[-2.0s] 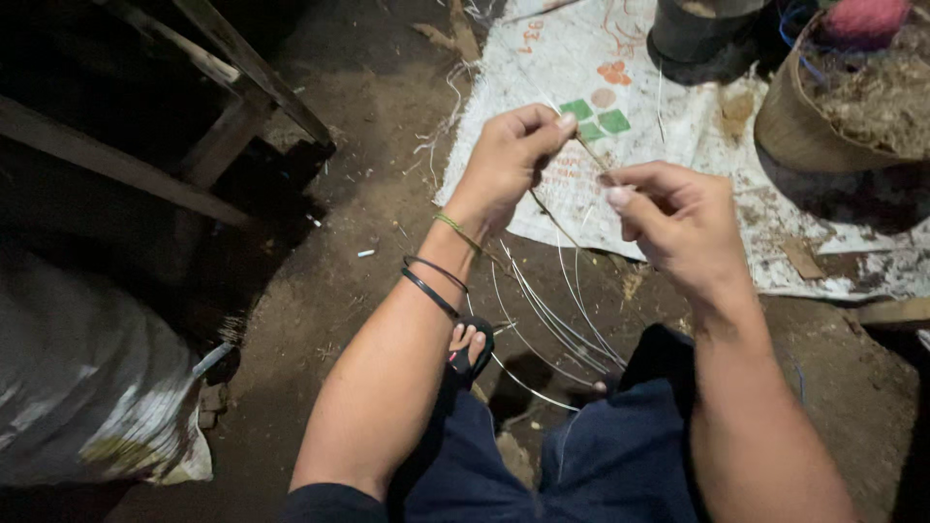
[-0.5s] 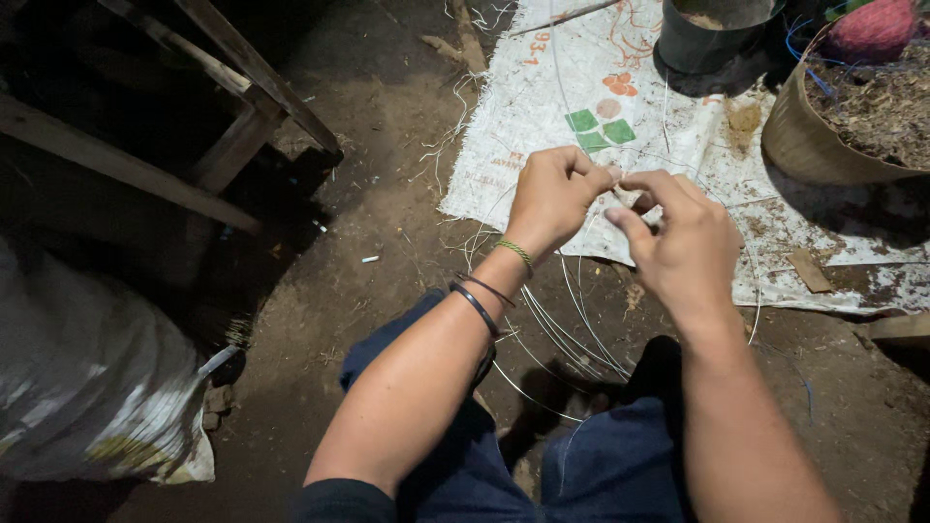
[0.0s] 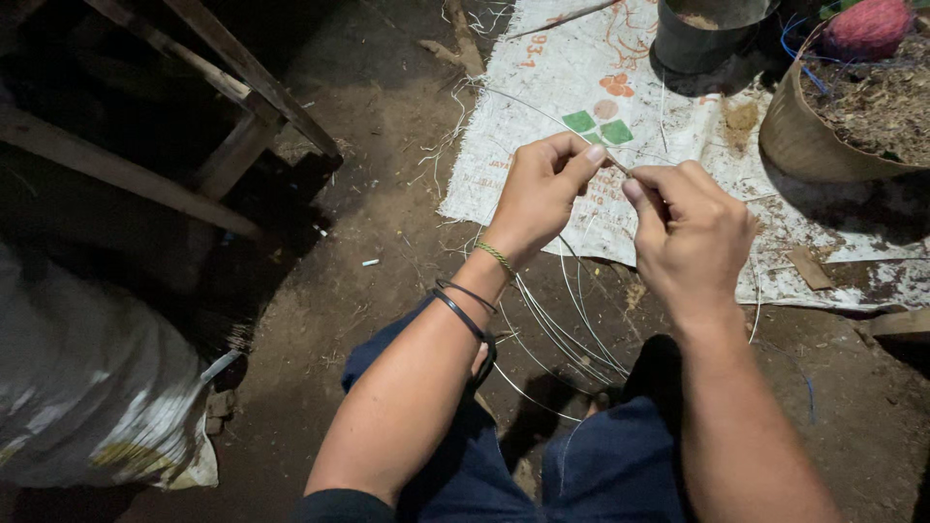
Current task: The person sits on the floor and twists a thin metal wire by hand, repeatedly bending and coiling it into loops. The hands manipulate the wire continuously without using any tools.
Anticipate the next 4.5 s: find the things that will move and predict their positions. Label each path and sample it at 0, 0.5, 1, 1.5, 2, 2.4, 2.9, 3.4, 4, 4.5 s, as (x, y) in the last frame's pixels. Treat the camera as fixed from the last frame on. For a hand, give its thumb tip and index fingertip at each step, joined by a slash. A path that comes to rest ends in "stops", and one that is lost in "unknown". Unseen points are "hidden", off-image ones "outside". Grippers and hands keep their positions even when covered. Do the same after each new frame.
thin metal wire partly wrapped in brown strip: (616, 164) (623, 165) (634, 168) (618, 152) (603, 153) (618, 159) (617, 171) (609, 170) (600, 168) (612, 161)
left hand: (601, 151)/(599, 172) (610, 156)/(606, 167) (622, 161)/(618, 163) (602, 143)/(602, 152) (584, 152)/(587, 156) (598, 160)/(608, 155) (597, 175)/(618, 166) (588, 181)/(607, 166) (576, 173)/(592, 167) (594, 162)/(603, 159)
right hand: (630, 182)/(633, 177) (635, 177)/(629, 170) (648, 180)/(648, 177) (637, 169)/(635, 149) (629, 166)/(623, 164) (638, 172)/(644, 175) (632, 182)/(638, 184) (629, 185)/(631, 191) (611, 185)/(620, 177) (629, 169)/(633, 175)

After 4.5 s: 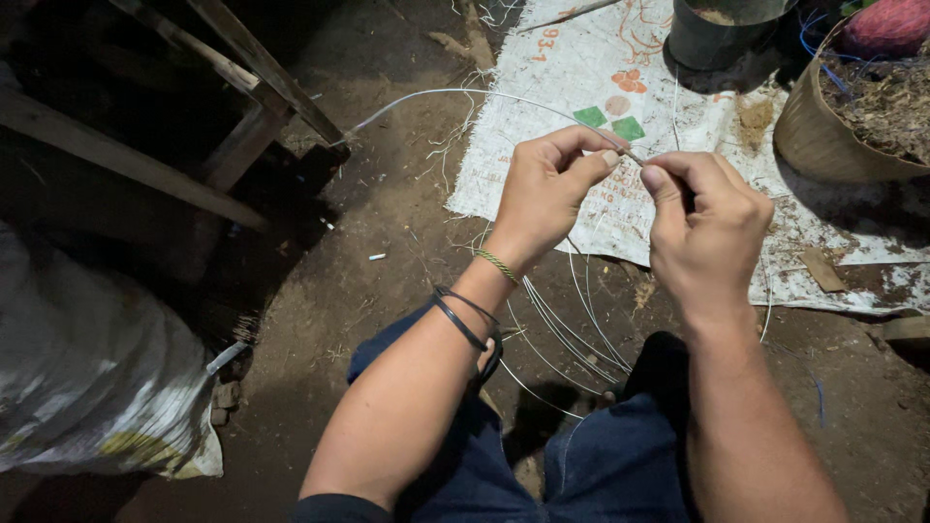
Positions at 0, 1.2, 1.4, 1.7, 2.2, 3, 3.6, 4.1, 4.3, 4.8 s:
left hand: (614, 157)/(623, 155) (604, 151)/(608, 155) (606, 150)/(608, 154) (607, 156)/(602, 161) (608, 147)/(609, 151) (617, 142)/(614, 168) (631, 147)/(620, 171) (613, 148)/(626, 149) (607, 151)/(620, 140) (605, 148)/(606, 151)
right hand: (651, 166)/(655, 172) (625, 204)/(638, 179) (648, 178)/(653, 172) (649, 180)/(653, 178) (664, 168)/(667, 172) (659, 181)/(661, 184) (657, 173)/(668, 172) (666, 172)/(658, 166) (657, 183)/(665, 170) (639, 192)/(642, 178)

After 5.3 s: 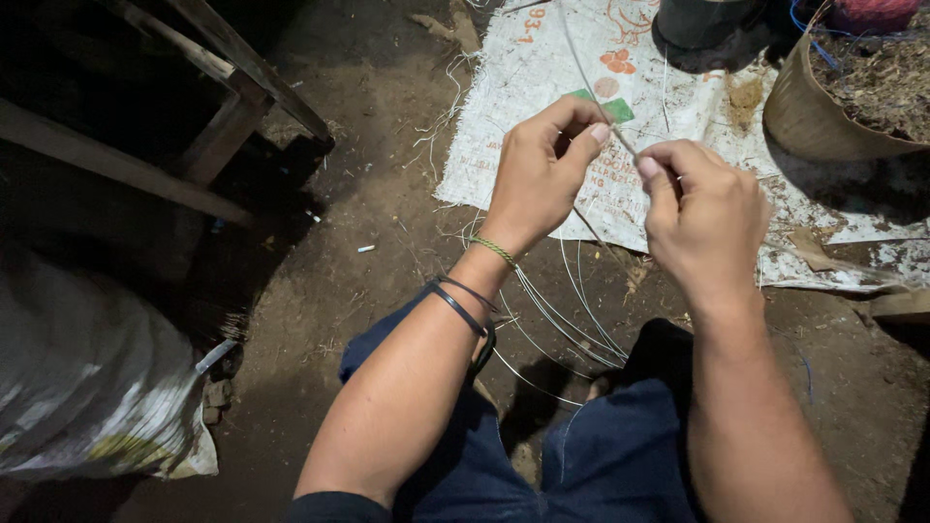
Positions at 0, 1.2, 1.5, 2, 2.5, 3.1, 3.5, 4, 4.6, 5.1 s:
thin metal wire partly wrapped in brown strip: (623, 141) (625, 128) (620, 132) (612, 150) (632, 134) (616, 146) (615, 137) (606, 148) (609, 154) (615, 149)
left hand: (602, 135)/(599, 134) (586, 119)/(587, 132) (583, 117)/(586, 130) (591, 129)/(587, 128) (595, 129)/(600, 119) (586, 128)/(589, 125) (571, 125)/(579, 128) (571, 123)/(578, 123) (577, 138)/(579, 142) (587, 127)/(589, 133)
right hand: (649, 161)/(648, 162) (650, 156)/(653, 147) (649, 158)/(650, 151) (624, 184)/(621, 171) (661, 160)/(653, 156) (641, 165)/(639, 164) (640, 162)/(645, 155) (628, 178)/(634, 164) (639, 178)/(642, 168) (645, 183)/(644, 169)

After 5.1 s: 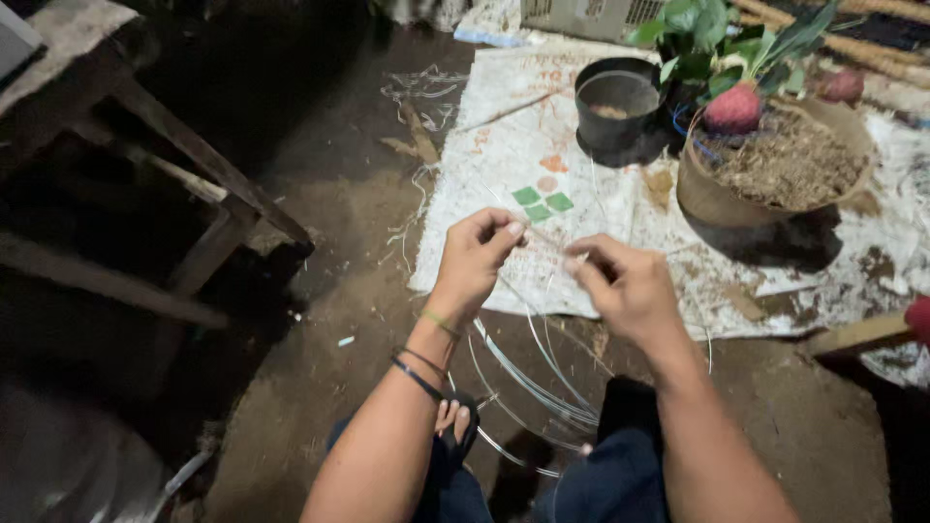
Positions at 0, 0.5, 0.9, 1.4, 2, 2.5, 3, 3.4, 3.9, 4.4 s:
left hand: (522, 224)/(525, 228) (519, 226)/(520, 236) (523, 228)/(526, 230) (520, 227)/(521, 238) (518, 220)/(521, 225) (513, 219)/(519, 222) (511, 220)/(513, 224) (508, 219)/(516, 220) (506, 218)/(515, 216) (494, 218)/(502, 223)
right hand: (570, 261)/(568, 251) (565, 278)/(569, 254) (580, 252)/(580, 252) (575, 256)/(577, 250) (569, 265)/(573, 248) (566, 279)/(569, 257) (570, 253)/(569, 249) (580, 241)/(581, 232) (582, 244)/(582, 238) (572, 254)/(568, 245)

